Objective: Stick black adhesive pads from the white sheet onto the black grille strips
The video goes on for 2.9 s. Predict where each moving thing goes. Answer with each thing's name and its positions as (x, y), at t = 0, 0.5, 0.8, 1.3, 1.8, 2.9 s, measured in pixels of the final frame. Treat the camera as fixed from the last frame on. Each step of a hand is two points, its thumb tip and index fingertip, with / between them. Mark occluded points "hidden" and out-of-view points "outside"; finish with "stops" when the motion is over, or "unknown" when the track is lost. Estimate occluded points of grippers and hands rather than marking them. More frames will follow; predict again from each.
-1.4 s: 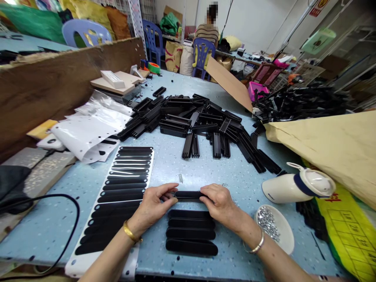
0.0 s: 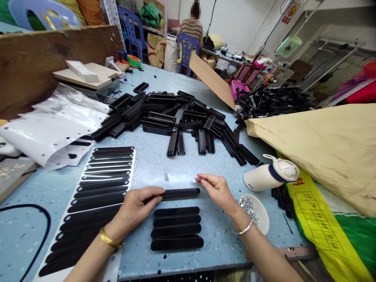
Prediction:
black grille strip: (178, 193) (179, 194) (179, 193) (178, 204) (182, 206) (171, 195)
black grille strip: (177, 211) (177, 211) (177, 211) (177, 211) (182, 216) (171, 206)
black grille strip: (177, 221) (177, 221) (177, 221) (177, 221) (183, 227) (171, 217)
black grille strip: (176, 231) (176, 231) (176, 231) (176, 231) (184, 239) (172, 229)
black grille strip: (177, 244) (177, 244) (177, 244) (177, 244) (185, 250) (173, 242)
black adhesive pad: (178, 192) (179, 191) (179, 191) (178, 202) (182, 204) hidden
left hand: (160, 196)/(165, 191) (168, 194)/(169, 190) (167, 194)/(169, 189) (166, 203)/(168, 200) (176, 222)/(184, 202) (156, 195)/(149, 224)
right hand: (201, 181)/(195, 177) (192, 189)/(193, 195) (195, 180)/(193, 191) (192, 189)/(196, 201) (188, 203)/(181, 203) (188, 189)/(190, 223)

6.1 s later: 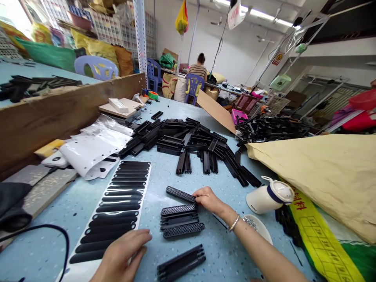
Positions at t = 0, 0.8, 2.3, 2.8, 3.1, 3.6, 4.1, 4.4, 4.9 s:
white sheet of black adhesive pads: (117, 211) (117, 211) (117, 211) (117, 211) (117, 211) (114, 227) (128, 243) (132, 243) (134, 237)
black grille strip: (180, 194) (181, 200) (181, 200) (188, 209) (187, 209) (188, 212) stops
black grille strip: (179, 209) (179, 209) (179, 209) (188, 216) (186, 215) (188, 221) stops
black grille strip: (179, 219) (183, 215) (185, 217) (189, 225) (187, 224) (187, 229) stops
black grille strip: (183, 230) (183, 230) (183, 230) (188, 232) (186, 231) (188, 239) stops
black grille strip: (181, 262) (181, 262) (181, 262) (192, 247) (187, 245) (187, 249) stops
black adhesive pad: hidden hidden hidden hidden hidden (93, 267) (93, 267) outside outside
left hand: (147, 244)/(156, 235) (165, 222)/(168, 221) (169, 211)/(165, 195) (177, 209)/(179, 201) (173, 210)/(177, 201) (54, 281)/outside outside outside outside
right hand: (199, 199)/(195, 207) (201, 214)/(198, 216) (207, 193)/(199, 192) (210, 210)/(200, 210) (211, 208)/(201, 206) outside/(121, 281) outside outside (116, 281)/outside

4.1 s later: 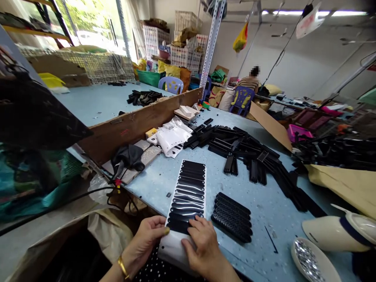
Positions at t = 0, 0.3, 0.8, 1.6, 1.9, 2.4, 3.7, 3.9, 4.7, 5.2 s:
white sheet of black adhesive pads: (187, 204) (191, 205) (193, 201) (193, 196) stops
black adhesive pad: (182, 229) (183, 226) (186, 222) (187, 215) (187, 215) (186, 216) (194, 215) (194, 213) (234, 240) (234, 237)
left hand: (172, 229)/(172, 228) (179, 230)/(179, 226) (186, 224)/(185, 223) (183, 212)/(182, 214) (184, 212)/(183, 215) (187, 218)/(184, 222) (153, 258)/(160, 235) (160, 239)/(163, 233) (192, 229)/(188, 231) (226, 228)/(220, 236)
right hand: (187, 239)/(184, 232) (181, 227)/(180, 217) (189, 216)/(181, 217) (187, 215)/(182, 216) (188, 215)/(182, 215) (188, 214)/(182, 217) (190, 209)/(188, 206) (190, 210)/(187, 205) (228, 237)/(226, 234) (247, 250)/(243, 240)

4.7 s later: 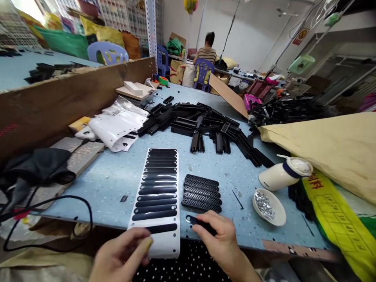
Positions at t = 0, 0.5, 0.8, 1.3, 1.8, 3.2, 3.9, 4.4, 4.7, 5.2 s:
black grille strip: (201, 207) (201, 207) (201, 207) (197, 204) (198, 204) (194, 221) stops
black adhesive pad: (201, 225) (202, 220) (232, 210) (217, 193) (216, 207) (194, 215) stops
left hand: (150, 238)/(149, 239) (193, 215)/(189, 225) (179, 207)/(174, 197) (183, 202)/(185, 196) (180, 204)/(183, 196) (181, 216)/(184, 213) (181, 214)/(185, 211) (181, 214)/(187, 206) (181, 214)/(186, 208) (180, 213)/(185, 203)
right hand: (195, 225)/(193, 223) (215, 229)/(210, 221) (236, 210)/(231, 206) (221, 202)/(219, 198) (224, 214)/(220, 209) (207, 222)/(201, 219) stops

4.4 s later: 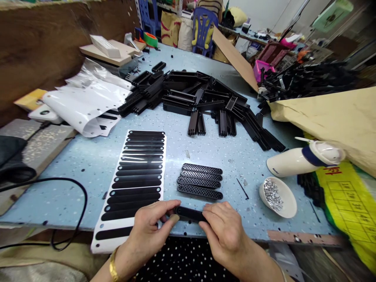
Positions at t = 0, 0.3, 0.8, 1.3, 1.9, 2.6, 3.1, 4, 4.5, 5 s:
white sheet of black adhesive pads: (136, 186) (136, 186) (136, 186) (136, 186) (136, 186) (136, 186) (136, 186) (136, 186) (136, 186) (131, 193)
black grille strip: (191, 215) (191, 215) (191, 215) (191, 215) (194, 215) (198, 215) (198, 214) (197, 213) (199, 209) (200, 211)
black adhesive pad: (191, 213) (191, 212) (191, 213) (191, 212) (194, 213) (198, 212) (198, 212) (197, 212) (199, 207) (200, 209)
right hand: (207, 220)/(198, 215) (206, 219)/(198, 217) (206, 220)/(198, 218) (207, 219)/(200, 217) (213, 223)/(206, 214) (221, 223)/(219, 217) (223, 228)/(220, 214) (231, 222)/(227, 216) (229, 208)/(220, 219) (162, 255)/(146, 250)

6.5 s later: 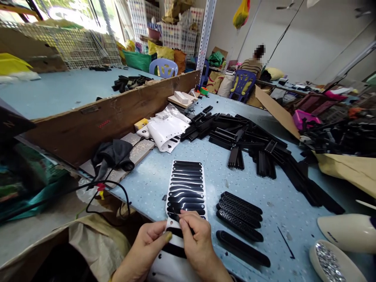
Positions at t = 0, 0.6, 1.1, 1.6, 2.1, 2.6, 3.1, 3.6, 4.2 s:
white sheet of black adhesive pads: (185, 208) (185, 193) (193, 184) stops
black grille strip: (240, 229) (240, 229) (240, 229) (240, 229) (240, 229) (235, 218) (234, 222) (234, 225) (233, 226)
black adhesive pad: (178, 219) (257, 223) (239, 265) (268, 261) (268, 247) (258, 227) (249, 225) (239, 219) (238, 219)
left hand: (177, 235)/(183, 232) (170, 204)/(170, 190) (231, 245)/(222, 256) (224, 230)/(219, 223) (219, 235)/(220, 222) (223, 211)/(222, 207) (221, 214)/(224, 210) (221, 213)/(224, 212) (220, 213)/(223, 213)
right hand: (184, 218)/(177, 226) (249, 222)/(247, 214) (251, 280)/(247, 265) (280, 278)/(278, 267) (279, 259)/(273, 252) (267, 234)/(263, 230) (262, 233)/(257, 228) (256, 229)/(250, 223) (252, 229)/(246, 222)

